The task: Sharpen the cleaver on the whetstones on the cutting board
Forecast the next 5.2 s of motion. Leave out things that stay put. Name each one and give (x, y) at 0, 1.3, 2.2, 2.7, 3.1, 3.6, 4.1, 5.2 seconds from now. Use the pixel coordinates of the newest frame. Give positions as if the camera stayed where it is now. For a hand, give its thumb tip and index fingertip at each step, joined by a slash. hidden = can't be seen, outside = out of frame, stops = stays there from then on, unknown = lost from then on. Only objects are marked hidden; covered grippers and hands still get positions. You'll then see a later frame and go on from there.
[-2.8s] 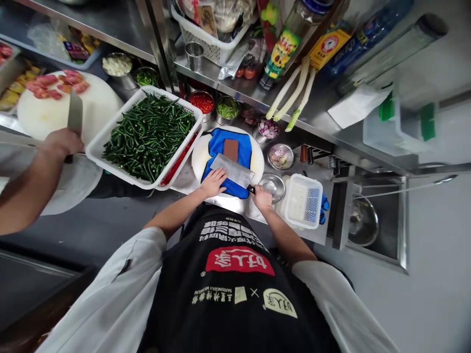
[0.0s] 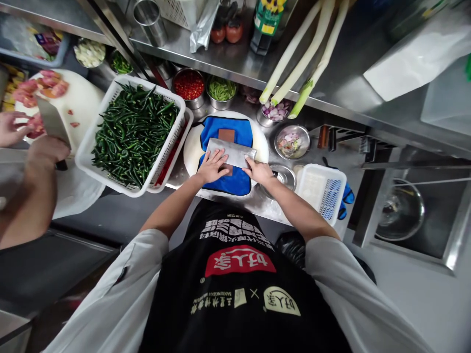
steel cleaver with black handle: (232, 154) (233, 155) (227, 143) (225, 143) (226, 147) (226, 144) (231, 145) (237, 185)
left hand: (227, 170)/(227, 155) (231, 173)/(229, 159) (224, 160)/(223, 147) (223, 162)/(221, 148) (221, 167)/(219, 154) (222, 165)/(220, 152) (227, 164)/(227, 151) (231, 196)/(232, 182)
right hand: (243, 169)/(247, 155) (243, 172)/(250, 161) (237, 159)/(245, 147) (236, 160)/(243, 148) (235, 164)/(242, 152) (237, 162)/(243, 149) (241, 163)/(249, 152) (247, 193)/(253, 185)

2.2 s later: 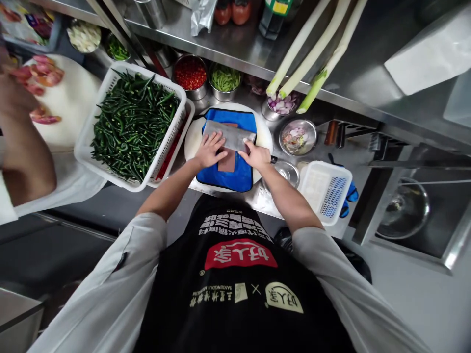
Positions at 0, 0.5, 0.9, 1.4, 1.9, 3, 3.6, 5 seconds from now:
steel cleaver with black handle: (230, 137) (227, 137) (228, 142) (228, 139) (233, 139) (238, 181) (235, 161) (232, 159)
left hand: (226, 156)/(225, 141) (224, 157)/(222, 143) (222, 162)/(221, 149) (223, 161)/(222, 147) (228, 159)/(229, 146) (232, 192)/(233, 178) (230, 176)/(230, 163) (216, 176)/(225, 166)
right hand: (239, 155)/(247, 142) (238, 156)/(245, 143) (237, 160)/(244, 147) (238, 158)/(245, 144) (243, 159)/(252, 147) (248, 190)/(255, 181) (245, 175)/(252, 166) (244, 175)/(249, 164)

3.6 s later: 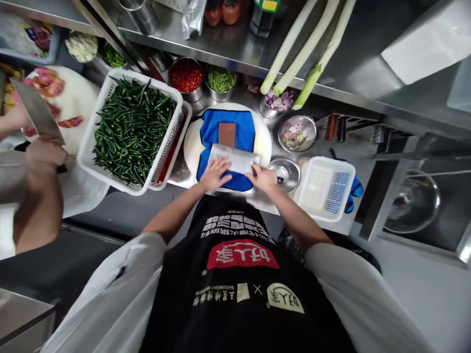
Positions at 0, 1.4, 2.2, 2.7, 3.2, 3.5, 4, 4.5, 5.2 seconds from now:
steel cleaver with black handle: (235, 160) (232, 159) (229, 149) (228, 150) (225, 140) (227, 171) (228, 161) (232, 151) (239, 173)
left hand: (231, 176)/(231, 163) (217, 177)/(225, 166) (212, 158)/(220, 151) (211, 158)/(220, 152) (209, 151)/(216, 145) (209, 177)/(218, 171) (210, 170)/(221, 164) (213, 160)/(224, 155) (228, 184)/(231, 170)
right hand: (246, 174)/(253, 164) (244, 174)/(250, 163) (248, 161)/(246, 150) (248, 161)/(246, 151) (245, 156)/(243, 144) (248, 178)/(244, 170) (249, 174)/(247, 163) (253, 164)/(251, 153) (258, 181)/(256, 171)

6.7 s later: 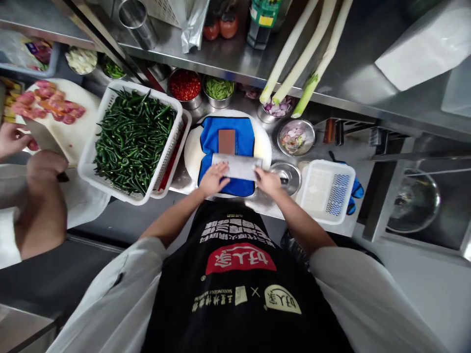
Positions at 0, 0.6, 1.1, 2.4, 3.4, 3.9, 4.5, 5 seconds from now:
steel cleaver with black handle: (238, 167) (227, 147) (226, 157) (233, 153) (242, 190) (243, 181) (242, 179) (234, 143)
left hand: (229, 180)/(230, 169) (219, 165)/(219, 153) (219, 172)/(219, 161) (226, 171)/(226, 159) (233, 197)/(233, 183) (234, 191)/(235, 179) (222, 197)/(225, 188) (231, 190)/(225, 166)
right hand: (257, 180)/(255, 169) (247, 164)/(245, 151) (246, 172)/(243, 160) (253, 171)/(251, 159) (260, 194)/(259, 185) (261, 191)/(260, 180) (261, 198)/(259, 186) (227, 166)/(228, 166)

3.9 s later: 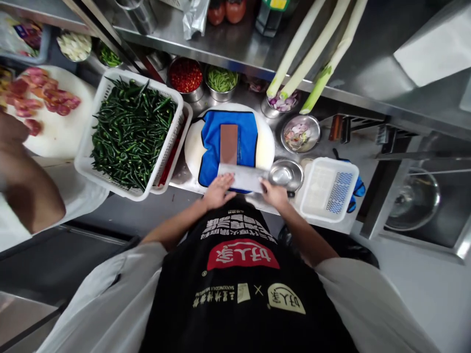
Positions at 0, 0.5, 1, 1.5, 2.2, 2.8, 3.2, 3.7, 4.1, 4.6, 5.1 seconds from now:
steel cleaver with black handle: (244, 178) (243, 176) (235, 139) (226, 158) (226, 180) (222, 182) (222, 186) (224, 185) (223, 178) (225, 181) (229, 185)
left hand: (234, 188)/(235, 176) (222, 194)/(225, 185) (231, 188)/(225, 163) (201, 188)/(210, 171) (206, 191)/(208, 175) (203, 198)/(205, 182) (203, 195)/(205, 179) (205, 198)/(207, 183) (204, 195)/(205, 180) (205, 195)/(208, 179) (207, 194)/(213, 179)
right hand: (261, 189)/(260, 177) (261, 195)/(259, 183) (227, 163)/(229, 163) (244, 151)/(252, 156) (246, 171)/(249, 182) (242, 176)/(245, 185) (242, 172)/(245, 181) (243, 174)/(247, 182) (242, 172)/(246, 181) (245, 174)/(249, 184) (248, 176)/(253, 185)

